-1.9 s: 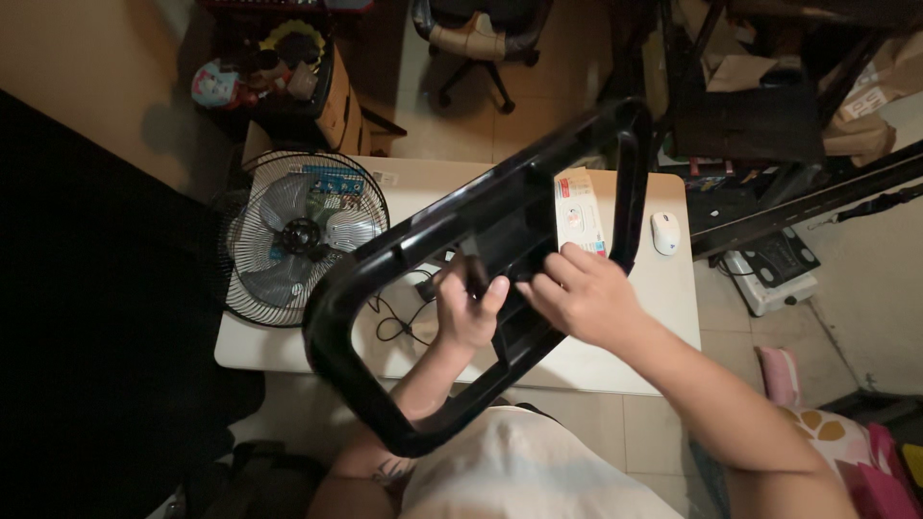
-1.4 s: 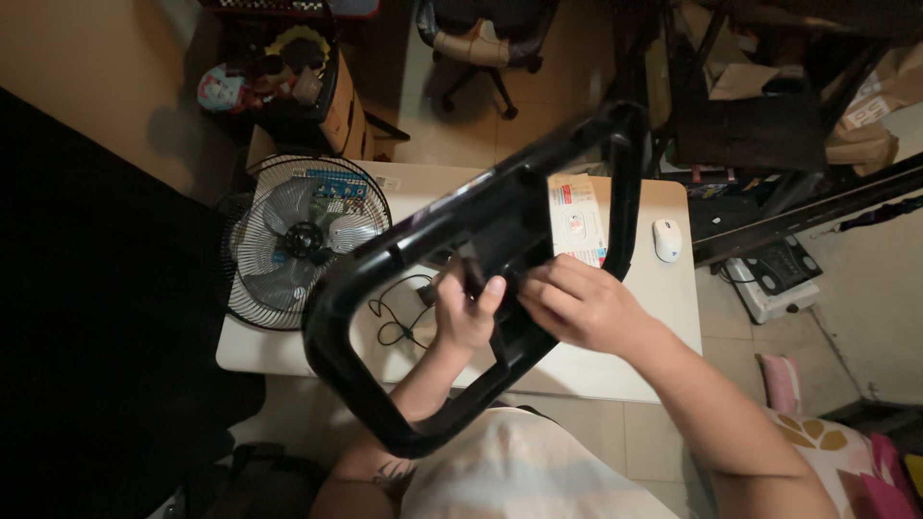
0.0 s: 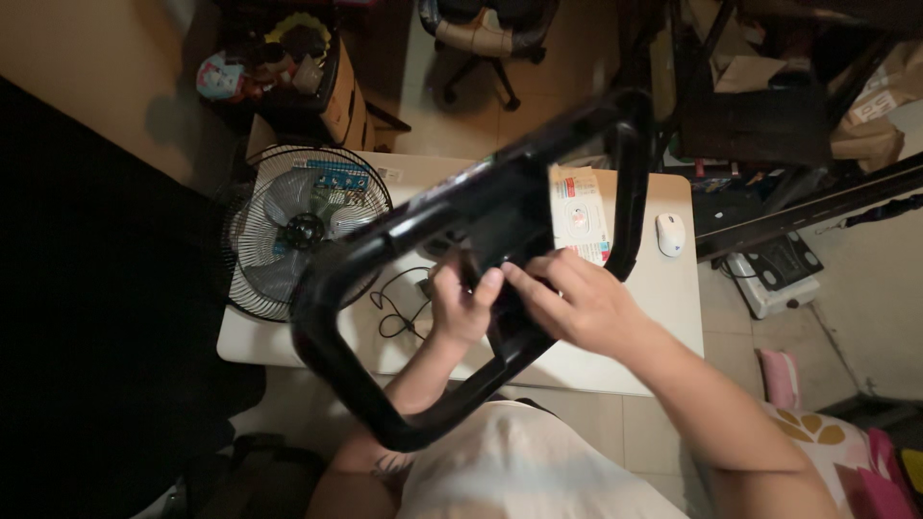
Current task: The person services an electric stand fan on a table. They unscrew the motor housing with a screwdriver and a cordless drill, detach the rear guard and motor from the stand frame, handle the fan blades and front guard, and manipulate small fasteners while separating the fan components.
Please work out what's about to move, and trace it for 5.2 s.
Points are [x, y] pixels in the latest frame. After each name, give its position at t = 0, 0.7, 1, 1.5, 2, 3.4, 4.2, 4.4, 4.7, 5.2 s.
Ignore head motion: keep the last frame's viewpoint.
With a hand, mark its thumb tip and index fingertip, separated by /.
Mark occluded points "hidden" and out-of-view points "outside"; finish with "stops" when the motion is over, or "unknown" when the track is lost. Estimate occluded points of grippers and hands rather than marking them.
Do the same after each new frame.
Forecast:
left hand: [498, 273]/[488, 247] [488, 272]/[487, 246] [490, 272]/[492, 249] [518, 279]/[500, 258] [512, 276]/[495, 249] [519, 285]/[495, 240] [502, 263]/[477, 267] [497, 265]/[476, 265] [494, 271]/[474, 268] [497, 299]/[483, 235]
right hand: [536, 293]/[515, 267] [524, 303]/[514, 284] [515, 292]/[505, 265] [526, 282]/[537, 277] [529, 284]/[537, 260] [519, 294]/[529, 277] [528, 277]/[512, 248] [523, 277]/[511, 245] [505, 281]/[511, 258] [519, 265]/[527, 255]

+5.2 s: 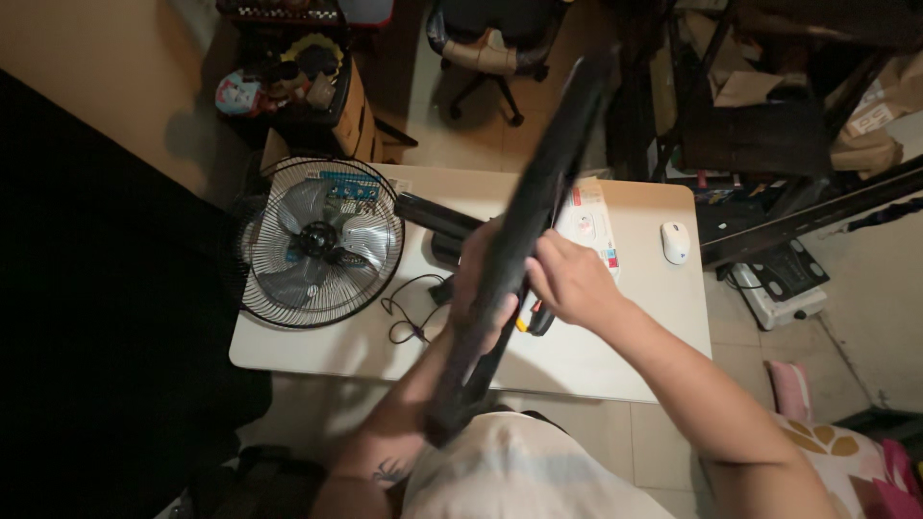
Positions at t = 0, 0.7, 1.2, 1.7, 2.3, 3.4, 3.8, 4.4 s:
black fan base frame with pole: [512, 252] [512, 275] [526, 261] [522, 265] [522, 277] [531, 276] [527, 269] [603, 285]
left hand: [510, 298]/[495, 238] [482, 286]/[484, 246] [492, 260]/[483, 253] [490, 256]/[482, 254] [493, 259]/[487, 266] [501, 272]/[494, 267] [524, 285]/[523, 265] [560, 314]/[557, 284]
right hand: [530, 268]/[537, 258] [531, 283]/[532, 272] [540, 267]/[549, 261] [538, 280]/[542, 268] [536, 284]/[553, 283] [621, 274]/[615, 276] [606, 332]/[603, 309] [642, 284]/[641, 290]

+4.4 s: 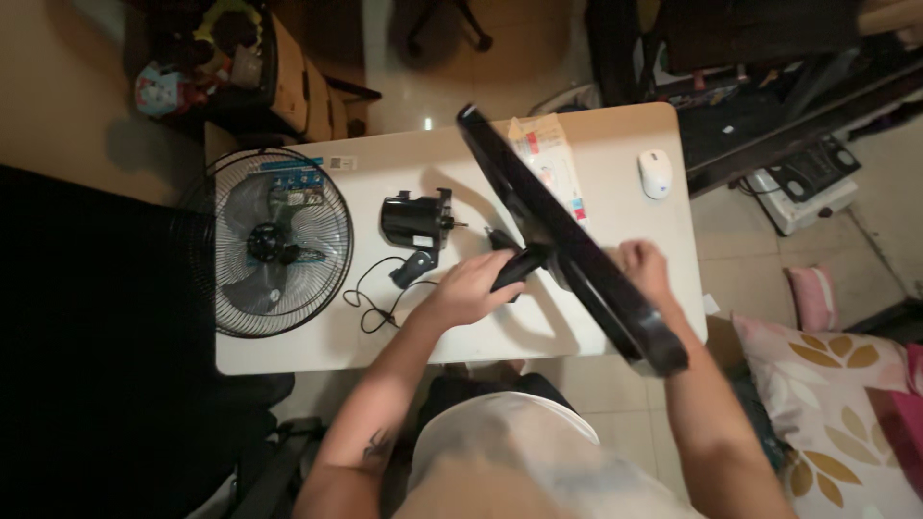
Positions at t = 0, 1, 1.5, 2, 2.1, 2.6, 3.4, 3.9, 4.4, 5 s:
black fan base frame with pole: [562, 248] [447, 280] [402, 274] [408, 280] [407, 282] [418, 285] [444, 272] [449, 272] [503, 290] [503, 285]
black cordless drill: [502, 245] [502, 245] [502, 245] [502, 245] [502, 245] [502, 245] [502, 245] [518, 266] [648, 277] [653, 278]
crumpled white wipe: hidden hidden hidden [488, 278] [488, 278] [483, 290] [565, 255] [553, 262] stops
yellow-handled screwdriver: [487, 292] [487, 292] [487, 292] [487, 292] [479, 300] hidden hidden [599, 294] [599, 294] hidden
left hand: [519, 288]/[515, 254] [393, 305]/[401, 295] [364, 309]/[362, 293] [360, 309]/[364, 285] [361, 309]/[365, 284] [371, 314]/[373, 286] [395, 296]/[404, 273] [403, 293]/[413, 274] [458, 296]/[463, 292] [461, 305]/[466, 301]
right hand: [619, 230]/[619, 235] [474, 292]/[477, 282] [475, 284]/[477, 275] [490, 269]/[516, 259] [490, 267]/[516, 260] [485, 277]/[495, 272] [585, 261]/[619, 258] [500, 259]/[523, 274] [644, 261]/[639, 271] [553, 233]/[551, 215]

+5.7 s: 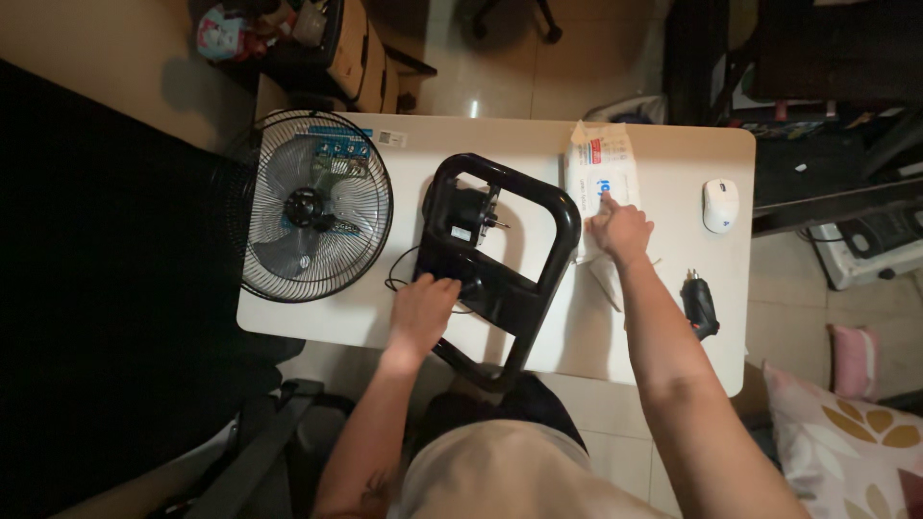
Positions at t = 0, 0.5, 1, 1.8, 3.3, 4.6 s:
black fan base frame with pole: [487, 280] [493, 255] [518, 242] [571, 252] [476, 255] [455, 253]
black fan motor housing with cord: [464, 212] [464, 212] [464, 212] [464, 212] [397, 227] [576, 183]
left hand: [444, 300]/[456, 282] [461, 277]/[466, 272] [519, 270]/[518, 254] [471, 282]/[460, 230] [418, 314]/[412, 287] [466, 269]/[469, 264]
right hand: [584, 217]/[601, 183] [564, 226]/[574, 199] [509, 259]/[505, 232] [559, 248]/[574, 240] [459, 249]/[466, 228] [545, 239]/[551, 225]

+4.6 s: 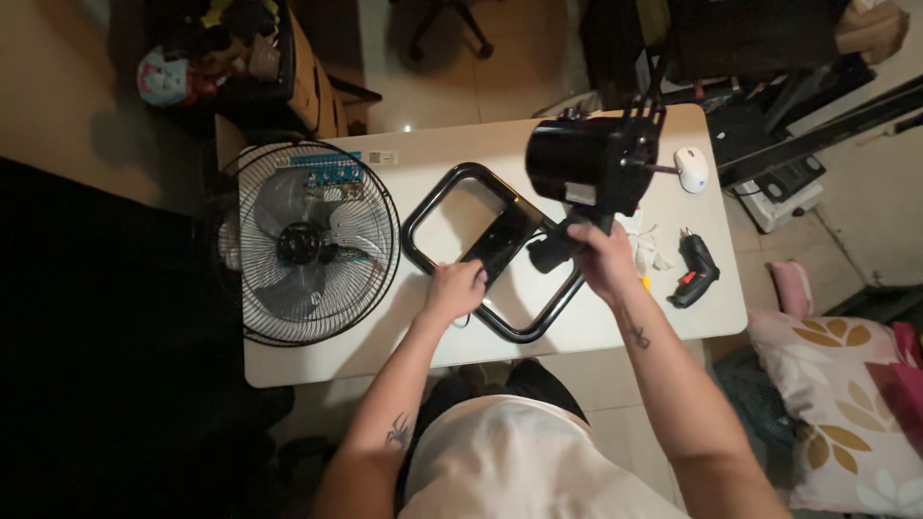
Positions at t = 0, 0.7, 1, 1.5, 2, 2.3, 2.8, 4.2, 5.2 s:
black fan motor housing with cord: [591, 166] [550, 160] [526, 168] [510, 190] [507, 191] [508, 193] [510, 195] [543, 214] [532, 207]
left hand: [484, 272]/[485, 267] [441, 227]/[438, 231] [444, 233]/[431, 221] [480, 237]/[465, 193] [484, 223]/[476, 171] [490, 219]/[487, 191] [506, 239]/[507, 226] [510, 248]/[509, 237] [529, 238]/[500, 212]
right hand: [571, 223]/[571, 210] [510, 204]/[516, 183] [490, 210]/[497, 183] [476, 224]/[491, 191] [472, 231]/[474, 211] [470, 242]/[470, 217] [470, 256]/[469, 232] [470, 247]/[469, 217] [551, 271]/[540, 262]

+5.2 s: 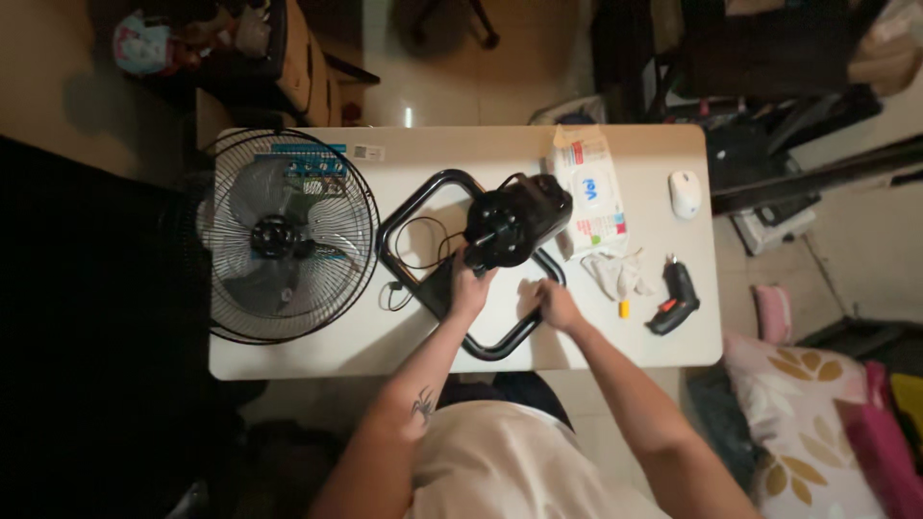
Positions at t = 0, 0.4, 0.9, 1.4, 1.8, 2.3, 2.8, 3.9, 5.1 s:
black fan base frame with pole: [469, 265] [471, 266] [520, 280] [579, 306] [567, 326] [568, 323] [576, 322] [585, 330] [545, 314]
black fan motor housing with cord: [516, 221] [506, 217] [579, 173] [496, 145] [416, 170] [425, 156] [454, 148] [482, 145] [477, 156]
small metal screw: hidden hidden [616, 253] [616, 228] [577, 242] [514, 251] [516, 245] hidden hidden
left hand: [511, 250]/[485, 221] [508, 236]/[484, 209] [551, 212]/[536, 202] [464, 203]/[528, 241] [423, 231]/[490, 256] [425, 220]/[493, 243] [444, 214]/[508, 230] [460, 212]/[525, 241] [456, 212]/[511, 236]
right hand: [532, 286]/[520, 276] [539, 292]/[538, 289] [617, 236]/[606, 233] [625, 225]/[637, 222] [595, 233]/[590, 222] [535, 253]/[525, 240] [537, 259]/[528, 246] [519, 260]/[543, 242] [636, 278]/[647, 260]

